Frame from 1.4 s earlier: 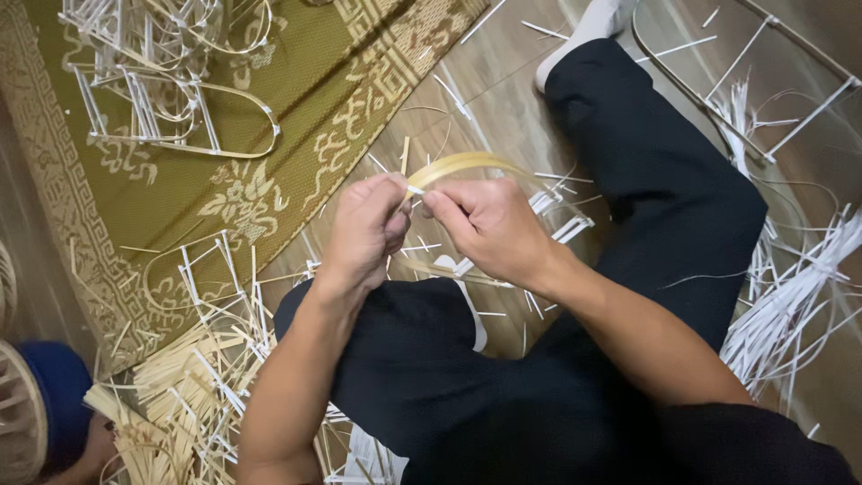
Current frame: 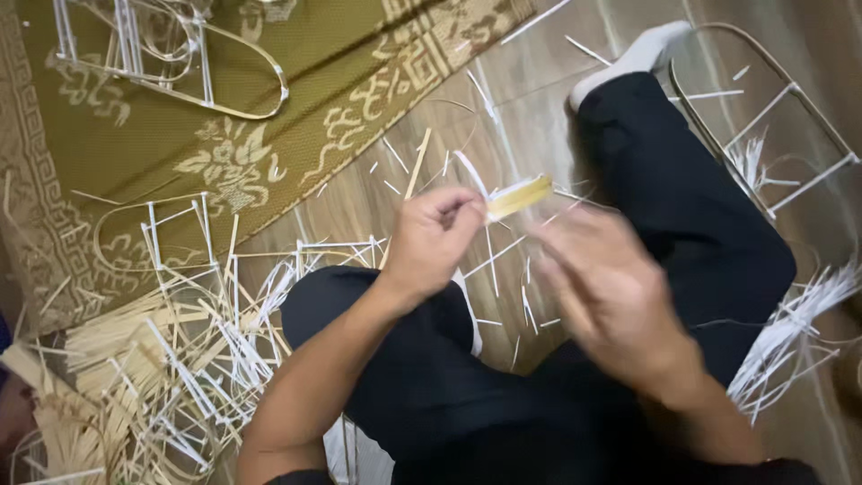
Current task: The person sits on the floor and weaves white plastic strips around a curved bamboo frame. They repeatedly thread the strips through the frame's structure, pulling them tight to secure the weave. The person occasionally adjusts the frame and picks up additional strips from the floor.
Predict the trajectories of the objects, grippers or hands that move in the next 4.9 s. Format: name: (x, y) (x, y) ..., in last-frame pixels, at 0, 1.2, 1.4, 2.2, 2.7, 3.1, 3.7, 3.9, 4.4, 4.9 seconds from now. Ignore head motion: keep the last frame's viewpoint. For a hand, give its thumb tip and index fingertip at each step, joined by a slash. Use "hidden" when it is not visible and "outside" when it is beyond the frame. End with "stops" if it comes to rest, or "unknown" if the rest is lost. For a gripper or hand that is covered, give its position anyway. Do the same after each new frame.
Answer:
curved bamboo frame with white crossbars: (512, 201) (512, 203) (520, 214) (431, 143) (505, 186) (553, 250) (508, 197) (504, 182) (472, 146) (545, 206)
white plastic strip: (470, 172) (493, 206) (493, 231) (405, 163) (554, 350) (498, 211) (489, 204) (493, 208) (602, 177) (486, 165)
left hand: (477, 212)/(483, 219) (485, 211)/(484, 222) (484, 223)/(488, 231) (377, 140)/(385, 168) (469, 203)/(474, 219) (506, 245)/(514, 267) (512, 250)/(511, 257) (533, 270)/(535, 264) (531, 256)/(506, 248) (507, 220)/(513, 230)
right hand: (536, 271)/(525, 232) (506, 271)/(500, 262) (503, 268)/(498, 261) (569, 389)/(552, 336) (489, 232)/(476, 234) (492, 184)/(484, 183) (566, 275)/(560, 246) (526, 253)/(524, 224) (596, 258)/(575, 255) (524, 264)/(520, 259)

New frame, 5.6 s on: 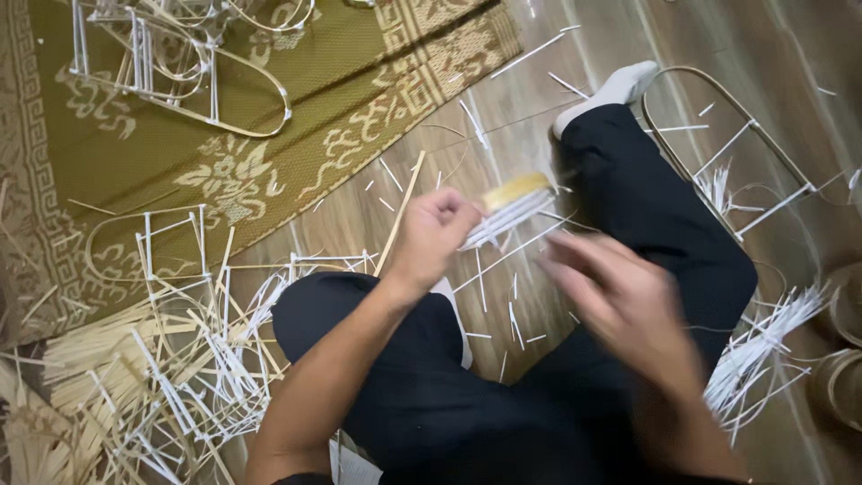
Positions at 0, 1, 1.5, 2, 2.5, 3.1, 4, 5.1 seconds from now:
curved bamboo frame with white crossbars: (509, 206) (556, 276) (488, 194) (463, 162) (525, 232) (520, 214) (555, 274) (482, 207)
white plastic strip: (501, 240) (512, 234) (476, 213) (667, 179) (460, 158) (504, 245) (513, 239) (568, 204)
left hand: (476, 207)/(476, 219) (520, 277)/(527, 297) (518, 283)/(521, 280) (523, 267)/(504, 260) (501, 235)/(504, 245) (494, 233)/(490, 248) (511, 269)/(515, 285) (509, 250)/(509, 255)
right hand: (563, 274)/(559, 238) (507, 189)/(504, 182) (526, 270)/(529, 237) (571, 280)/(556, 273) (504, 279)/(498, 274) (508, 283)/(506, 241) (504, 213)/(494, 212) (554, 258)/(544, 254)

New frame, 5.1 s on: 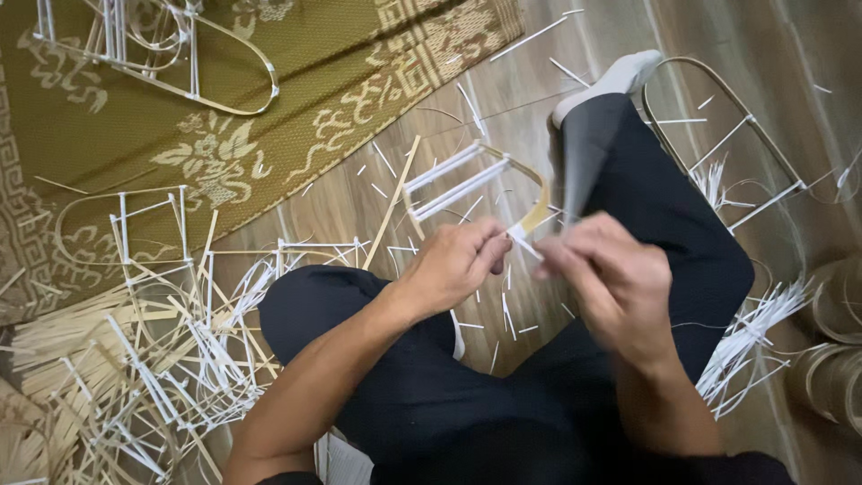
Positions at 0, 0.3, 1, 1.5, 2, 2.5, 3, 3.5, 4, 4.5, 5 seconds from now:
curved bamboo frame with white crossbars: (478, 195) (497, 200) (505, 211) (510, 237) (515, 240) (526, 254) (538, 278) (497, 238) (524, 238) (521, 250) (520, 254)
white plastic strip: (571, 195) (461, 256) (509, 260) (503, 251) (505, 264) (499, 265) (496, 235) (492, 231) (581, 343) (518, 275) (473, 272)
left hand: (506, 241)/(505, 246) (506, 240)/(505, 247) (475, 215)/(471, 232) (500, 248)/(494, 258) (494, 260)/(490, 277) (499, 274)/(498, 297) (500, 270)/(504, 291) (509, 272)/(512, 286) (501, 258)/(500, 273) (491, 253)/(493, 266) (493, 258)/(492, 272)
right hand: (554, 252)/(544, 247) (536, 273)/(531, 269) (571, 323)/(567, 280) (502, 265)/(494, 282) (506, 270)/(495, 283) (494, 256)/(485, 256) (495, 204)/(485, 200) (530, 258)/(527, 225) (547, 267)/(536, 266) (538, 287)/(535, 277) (526, 282)/(521, 274)

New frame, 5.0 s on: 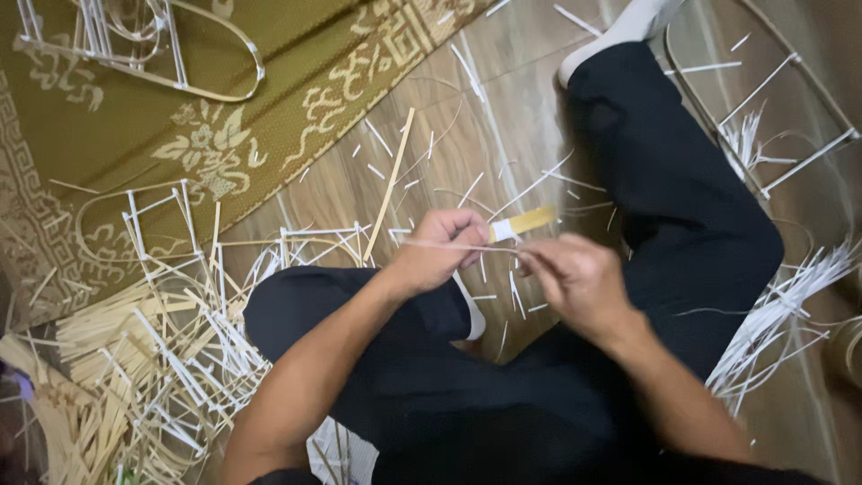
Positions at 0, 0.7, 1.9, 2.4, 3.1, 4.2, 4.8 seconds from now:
white plastic strip: (465, 247) (489, 319) (508, 129) (545, 148) (628, 186) (624, 252) (591, 248)
left hand: (488, 231)/(488, 245) (512, 239)/(503, 220) (521, 243)/(502, 229) (521, 238)/(515, 218) (518, 244)/(510, 216) (505, 243)/(516, 237) (509, 242)/(506, 246)
right hand: (522, 255)/(516, 247) (509, 258)/(505, 253) (516, 209)/(524, 152) (515, 227)/(539, 164) (536, 241)/(557, 213) (529, 285)/(548, 273) (510, 288)/(528, 277)

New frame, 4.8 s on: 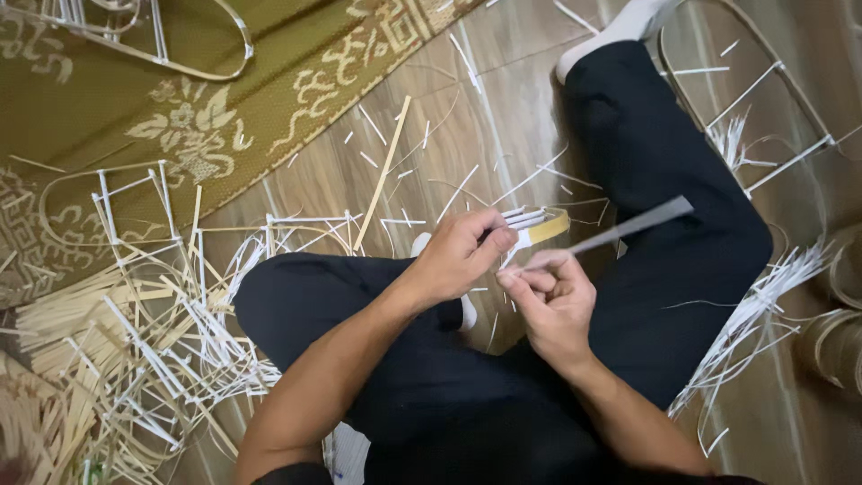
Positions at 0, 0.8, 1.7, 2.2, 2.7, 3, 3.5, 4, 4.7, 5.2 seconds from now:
curved bamboo frame with white crossbars: (528, 226) (526, 234) (512, 237) (525, 243) (503, 232) (512, 231) (525, 230) (498, 224) (506, 231) (519, 233)
white plastic strip: (593, 242) (537, 299) (522, 245) (526, 247) (522, 159) (524, 200) (606, 264) (594, 346) (564, 311) (547, 270)
left hand: (512, 235)/(507, 239) (504, 252)/(506, 238) (512, 258)/(507, 236) (515, 263)/(514, 241) (508, 249)/(492, 228) (508, 247)/(502, 228) (512, 238)/(505, 224) (531, 264)/(530, 247) (530, 269)/(527, 245) (510, 249)/(501, 227)
right hand: (509, 280)/(529, 270) (507, 259)/(518, 262) (520, 206)/(518, 190) (503, 236)/(481, 218) (530, 243)/(532, 188) (540, 270)/(543, 220) (713, 249)/(726, 193) (570, 263)/(568, 229) (559, 293)/(567, 243) (573, 294)/(577, 254)

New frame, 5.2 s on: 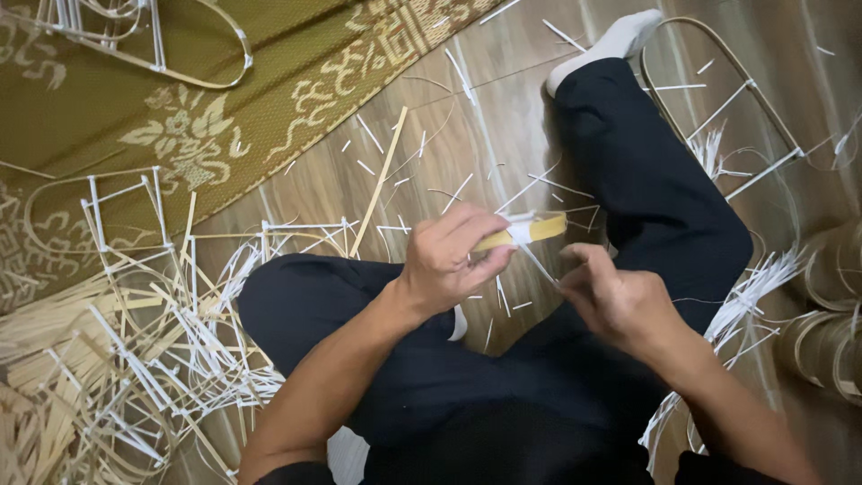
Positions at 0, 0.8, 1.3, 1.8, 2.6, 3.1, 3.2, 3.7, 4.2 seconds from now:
curved bamboo frame with white crossbars: (519, 230) (466, 229) (513, 224) (506, 246) (516, 245) (517, 245) (517, 245) (517, 241) (521, 236)
white plastic strip: (543, 269) (551, 319) (529, 265) (548, 243) (548, 243) (545, 248) (547, 252) (557, 255) (554, 260)
left hand: (510, 246)/(502, 224) (514, 263)/(512, 245) (503, 237)/(497, 219) (509, 255)/(510, 237) (500, 253)/(500, 236) stops
right hand: (568, 292)/(571, 253) (544, 276)/(543, 224) (537, 300)/(544, 289) (539, 247)/(547, 236) (542, 271)/(585, 239) (535, 266)/(574, 239) (529, 264)/(569, 237) (524, 256)/(572, 227) (524, 251)/(568, 227)

